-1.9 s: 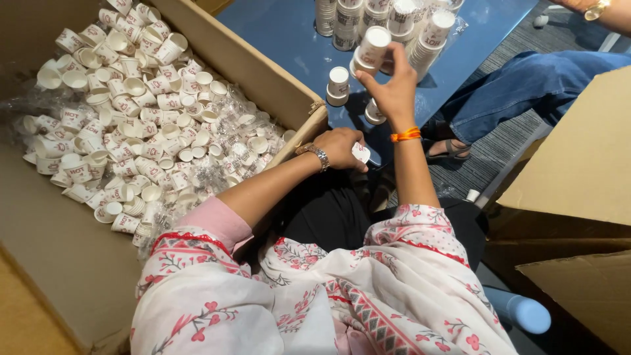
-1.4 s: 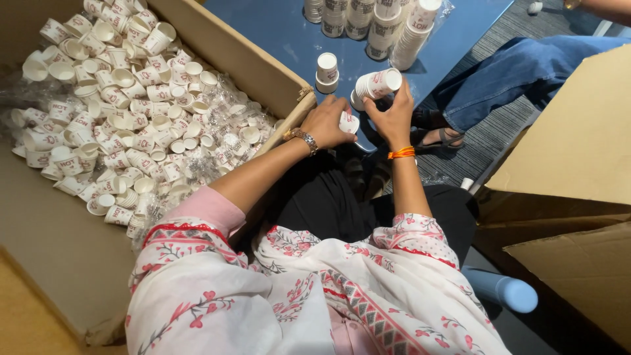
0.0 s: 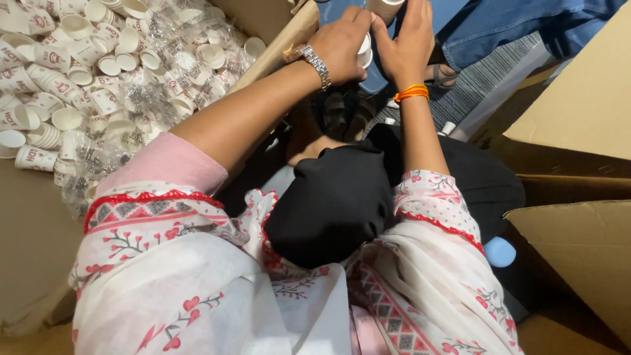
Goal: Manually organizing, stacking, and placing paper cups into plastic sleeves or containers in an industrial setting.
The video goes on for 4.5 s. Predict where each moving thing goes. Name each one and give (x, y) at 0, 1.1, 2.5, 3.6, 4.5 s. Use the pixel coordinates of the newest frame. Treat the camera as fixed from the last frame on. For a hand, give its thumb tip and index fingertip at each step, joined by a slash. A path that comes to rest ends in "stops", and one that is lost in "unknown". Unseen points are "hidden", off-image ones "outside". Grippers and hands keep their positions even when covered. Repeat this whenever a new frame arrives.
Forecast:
tall stack of paper cups: (385, 7) (375, 5) (370, 19) (351, 19) (359, 18)
white printed paper cup: (364, 51) (370, 43) (372, 11) outside outside
left hand: (366, 80)/(370, 15) (374, 58)/(368, 17) (385, 25)/outside outside outside
right hand: (372, 16)/outside (359, 31)/(385, 9) (356, 56)/(375, 23) (351, 58)/(364, 34) (348, 38)/(370, 2)

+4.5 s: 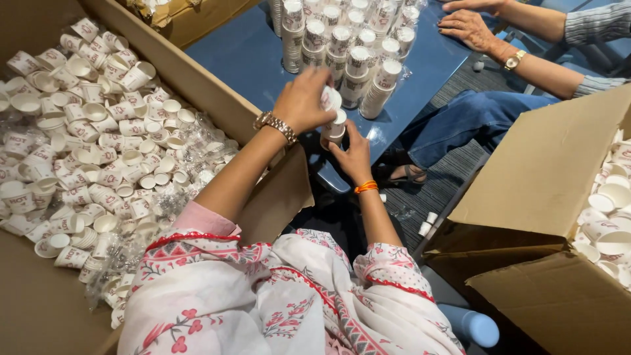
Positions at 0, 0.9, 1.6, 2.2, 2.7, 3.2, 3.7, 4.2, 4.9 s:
tall stack of paper cups: (335, 128) (332, 110) (327, 115) (322, 120) (319, 123) (320, 121) (315, 119) (313, 124) (313, 124)
left hand: (336, 113)/(329, 83) (294, 57)/(287, 14) (336, 105)/(335, 89) (333, 134)/(326, 94) (334, 140)/(320, 113) (336, 135)/(322, 107) (331, 135)/(317, 109) (332, 140)/(319, 114) (327, 138)/(312, 111)
right hand: (328, 141)/(341, 118) (321, 131)/(340, 108) (313, 147)/(323, 131) (319, 151)/(331, 134) (312, 151)/(330, 137) (313, 147)/(332, 128) (317, 151)/(328, 128) stops

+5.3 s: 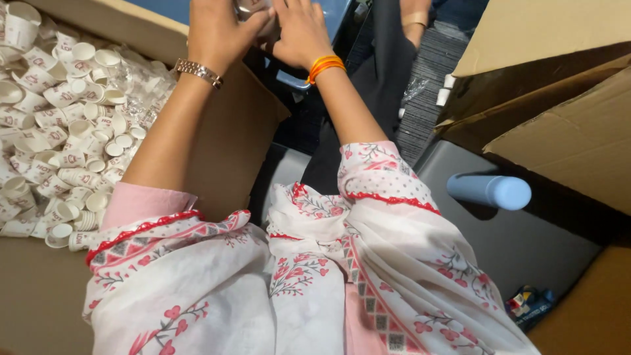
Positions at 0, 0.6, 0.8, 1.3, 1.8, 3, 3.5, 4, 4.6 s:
tall stack of paper cups: (255, 12) (279, 122) (272, 105) (282, 52) (279, 57) (290, 66) (287, 64) (283, 70) (281, 70)
white printed paper cup: hidden hidden hidden hidden hidden (195, 123) (256, 41) (280, 33) hidden
left hand: (271, 15)/(248, 2) (295, 141)/(277, 112) (293, 119)/(271, 93) (302, 72)/(276, 38) (307, 82)/(273, 33) (202, 128)/(187, 127) (277, 57)/(233, 18) (282, 55)/(257, 30) (311, 44)/(268, 27)
right hand: (267, 46)/(272, 1) (290, 145)/(293, 115) (293, 130)/(295, 92) (293, 91)/(303, 48) (293, 97)/(304, 54) (298, 99)/(313, 62) (295, 99)/(311, 59) (297, 96)/(308, 55) (292, 96)/(304, 61)

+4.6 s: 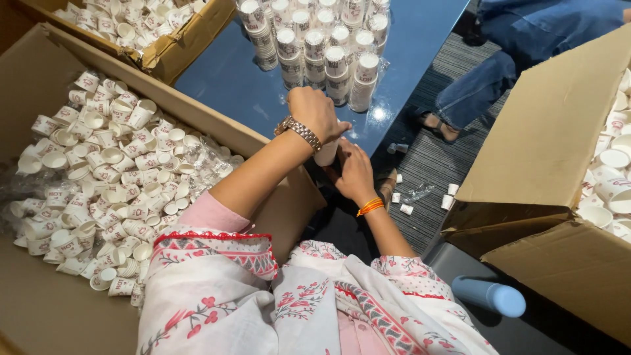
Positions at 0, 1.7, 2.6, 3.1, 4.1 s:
tall stack of paper cups: (326, 150) (329, 135) stops
left hand: (347, 132)/(315, 119) (355, 265)/(376, 226) (344, 316)/(356, 315) (332, 309)/(355, 307) (218, 159)/(216, 147)
right hand: (326, 168)/(338, 143) (524, 169)/(517, 160) (330, 267)/(325, 263) (330, 256)/(322, 250) (235, 205)/(231, 195)

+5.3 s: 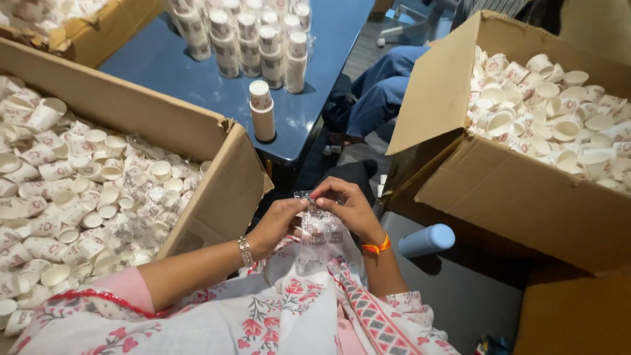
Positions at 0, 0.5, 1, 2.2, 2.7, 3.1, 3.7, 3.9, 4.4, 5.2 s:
clear plastic sleeve: (317, 221) (309, 213) (299, 234) (267, 222) (262, 227) (321, 237) (309, 238) (317, 239) (295, 243) (296, 223)
left hand: (308, 200)/(316, 212) (306, 201)/(310, 192) (304, 197)/(308, 196) (302, 196)/(308, 189) (307, 196)/(301, 201) (304, 194)/(304, 198) (300, 188)/(305, 192) (303, 189)/(308, 193) (302, 188)/(306, 192) (276, 124)/(275, 99)
right hand: (318, 204)/(314, 200) (319, 188)/(319, 180) (316, 195)/(315, 186) (319, 193)/(316, 185) (314, 200)/(310, 185) (316, 198)/(310, 180) (318, 195)/(313, 180) (319, 194)/(315, 180) stops

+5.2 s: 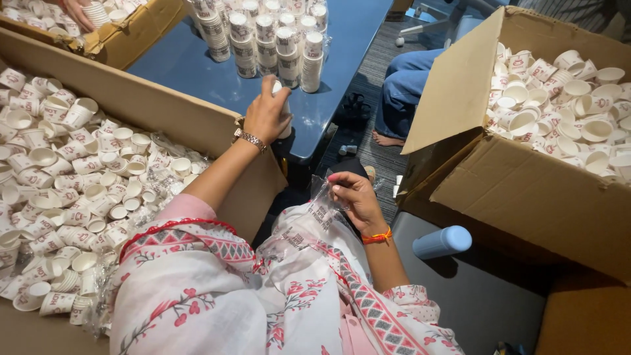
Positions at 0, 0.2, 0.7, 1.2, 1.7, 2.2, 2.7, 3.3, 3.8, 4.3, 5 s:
tall stack of paper cups: (280, 109) (291, 118) (306, 115) (306, 115) (306, 115) (306, 115) (306, 117) (318, 172) (314, 178) (315, 184) (295, 193)
clear plastic sleeve: (309, 219) (309, 216) (310, 216) (314, 190) (294, 176) (277, 103) (296, 93) (322, 180) (312, 183) (315, 186) (293, 197)
left hand: (290, 118)/(289, 93) (299, 127)/(302, 101) (317, 128)/(315, 92) (336, 156)/(342, 158) (327, 143)/(330, 147) (297, 110)/(296, 94) (295, 119)/(297, 108) (304, 150)/(308, 143) (322, 149)/(324, 150) (328, 164)/(329, 161) (328, 160)/(334, 159)
right hand: (334, 189)/(331, 180) (336, 187)/(333, 177) (337, 186)/(334, 177) (356, 176)/(358, 167) (351, 167)/(348, 152) (317, 102)/(319, 75) (317, 124)/(314, 98) (316, 161)/(316, 143) (342, 164)/(333, 162) (342, 166)/(334, 162) (337, 178)/(332, 174)

